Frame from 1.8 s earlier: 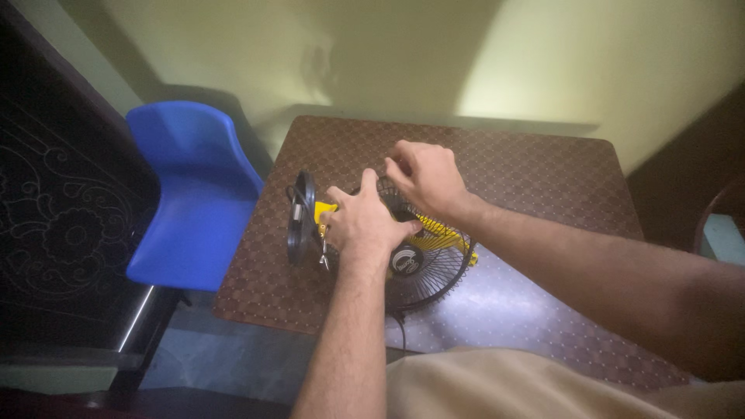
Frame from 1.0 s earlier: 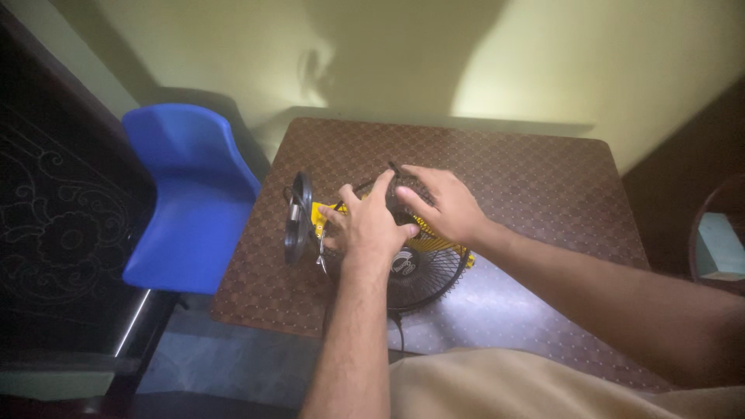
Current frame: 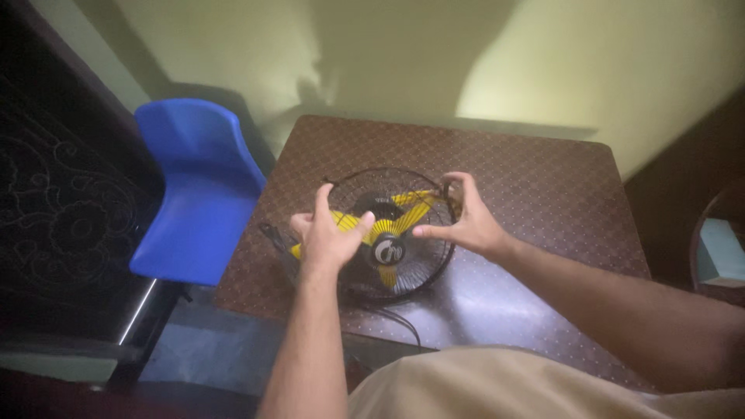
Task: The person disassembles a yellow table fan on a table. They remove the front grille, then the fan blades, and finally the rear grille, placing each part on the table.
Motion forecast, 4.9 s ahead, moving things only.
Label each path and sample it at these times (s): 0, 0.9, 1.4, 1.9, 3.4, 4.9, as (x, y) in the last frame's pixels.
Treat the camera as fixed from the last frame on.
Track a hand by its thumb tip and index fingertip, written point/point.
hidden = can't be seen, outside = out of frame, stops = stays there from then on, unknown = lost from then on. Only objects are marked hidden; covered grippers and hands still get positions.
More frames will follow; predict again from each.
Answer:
yellow and black table fan: (378, 230) (385, 213) (385, 207) stops
round black front grille with logo: (389, 241) (394, 199) (391, 191) (390, 188) (380, 187) (382, 186)
left hand: (371, 220)/(324, 183) (361, 190)/(312, 184) (358, 181)/(314, 185) (365, 191)/(308, 186) (361, 197)/(318, 216) (368, 195)/(303, 221)
right hand: (418, 234)/(443, 179) (411, 180)/(451, 155) (447, 183)/(467, 186) (434, 192)/(455, 189) (462, 182)/(453, 182) (414, 254)/(419, 263)

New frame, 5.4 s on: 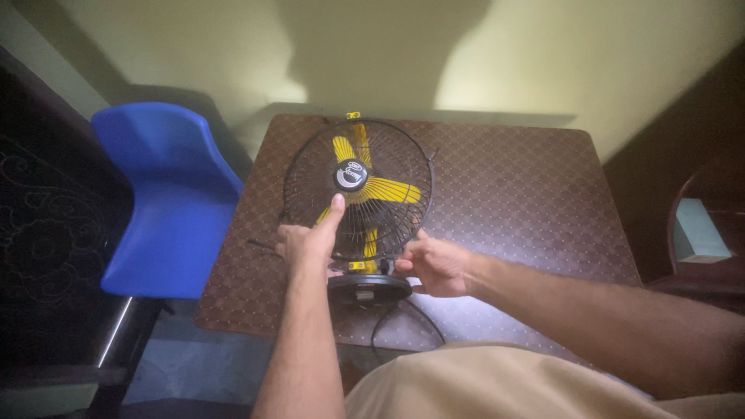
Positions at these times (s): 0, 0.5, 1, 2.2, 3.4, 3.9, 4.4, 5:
round black front grille with logo: (354, 183) (363, 181) (350, 177) (378, 184) (387, 191) (399, 201) (424, 203) (452, 198)
left hand: (343, 198)/(285, 232) (345, 192)/(289, 224) (333, 186)/(284, 225) (357, 198)/(295, 198) (343, 188)/(303, 213) (299, 176)/(324, 210) (327, 193)/(327, 205) (349, 212)/(334, 213)
right hand: (400, 252)/(404, 247) (396, 259)/(388, 261) (391, 252)/(381, 210) (414, 202)/(451, 197) (426, 212)/(472, 182) (457, 168)/(473, 194) (501, 166)/(483, 198) (532, 133)/(519, 173)

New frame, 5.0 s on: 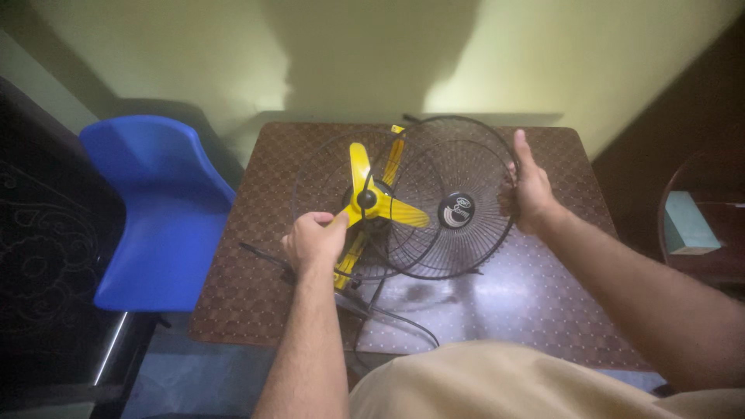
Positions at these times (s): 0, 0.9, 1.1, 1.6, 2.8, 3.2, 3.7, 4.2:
yellow and black table fan: (365, 212) (344, 208) (327, 213) (326, 220) (375, 215) (385, 219) (396, 226) (395, 223)
round black front grille with logo: (447, 201) (503, 210) (498, 216) (470, 210) stops
left hand: (344, 218)/(329, 219) (338, 226)/(332, 229) (333, 227)/(327, 232) (363, 238)/(331, 238) (356, 217)/(317, 202) (374, 223)/(367, 226) (399, 229)/(381, 212) (410, 214)/(401, 213)
right hand: (523, 135)/(511, 175) (580, 200)/(538, 236) (561, 212)/(541, 250) (443, 193)/(461, 215) (425, 239)/(438, 204) (439, 235)/(459, 188) (413, 228)/(431, 215) (416, 225)/(427, 218)

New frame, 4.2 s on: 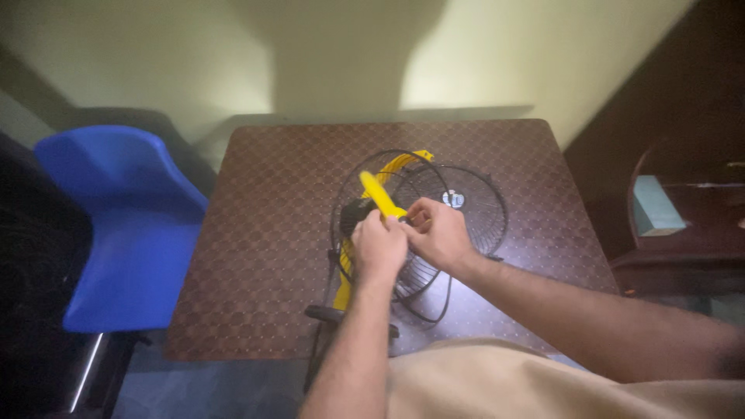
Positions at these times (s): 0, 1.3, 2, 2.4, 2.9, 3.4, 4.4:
right hand: (400, 228)/(411, 220) (403, 235)/(412, 229) (409, 243)/(408, 231) (405, 237)/(418, 229) (405, 237)/(406, 236) (405, 236)/(419, 235) (399, 229)/(403, 232)

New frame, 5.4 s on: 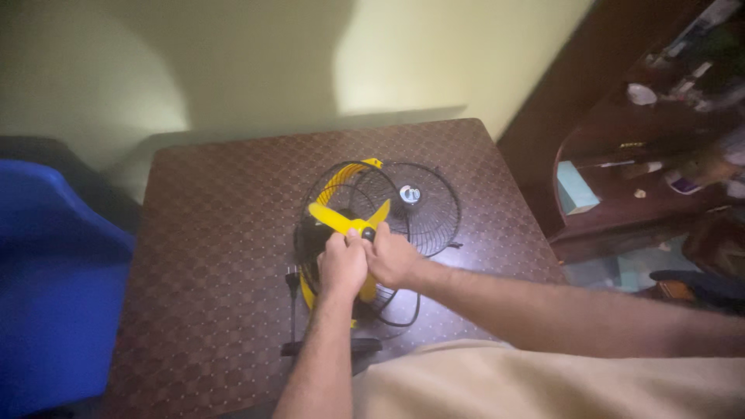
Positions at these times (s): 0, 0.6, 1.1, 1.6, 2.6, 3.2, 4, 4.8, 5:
left hand: (352, 231)/(349, 237) (353, 229)/(347, 233) (357, 234)/(351, 227) (360, 238)/(356, 218) (360, 228)/(372, 229) (345, 224)/(334, 185) (363, 237)/(356, 227) (370, 245)/(351, 221) (371, 252)/(350, 236)
right hand: (364, 243)/(374, 233) (369, 240)/(372, 231) (362, 237)/(380, 230) (366, 243)/(373, 241) (371, 243)/(384, 239) (365, 235)/(377, 233) (364, 235)/(374, 234) (370, 249)/(376, 252) (369, 251)/(380, 250)

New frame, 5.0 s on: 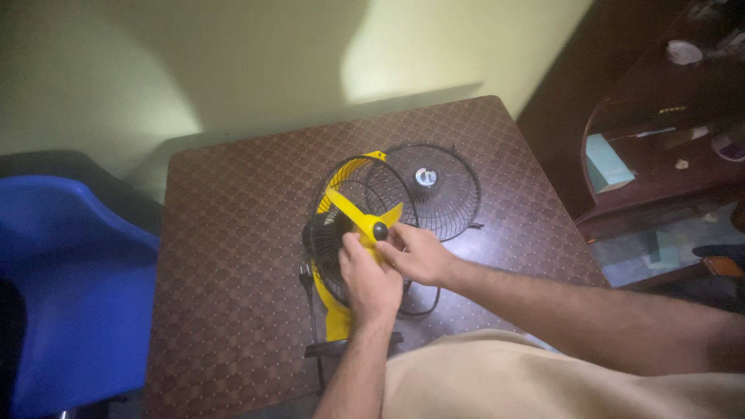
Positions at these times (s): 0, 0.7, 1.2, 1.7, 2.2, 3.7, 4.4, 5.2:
left hand: (382, 249)/(359, 234) (365, 245)/(357, 231) (367, 241)/(361, 229) (368, 242)/(360, 228) (366, 242)/(358, 231) (364, 237)/(359, 242) (390, 264)/(383, 269) (366, 226)/(353, 226)
right hand: (380, 248)/(391, 246) (372, 228)/(377, 254) (374, 227)/(373, 255) (375, 231)/(384, 252) (374, 239)/(386, 234) (370, 241)/(384, 236) (380, 245)/(372, 218) (375, 228)/(382, 247)

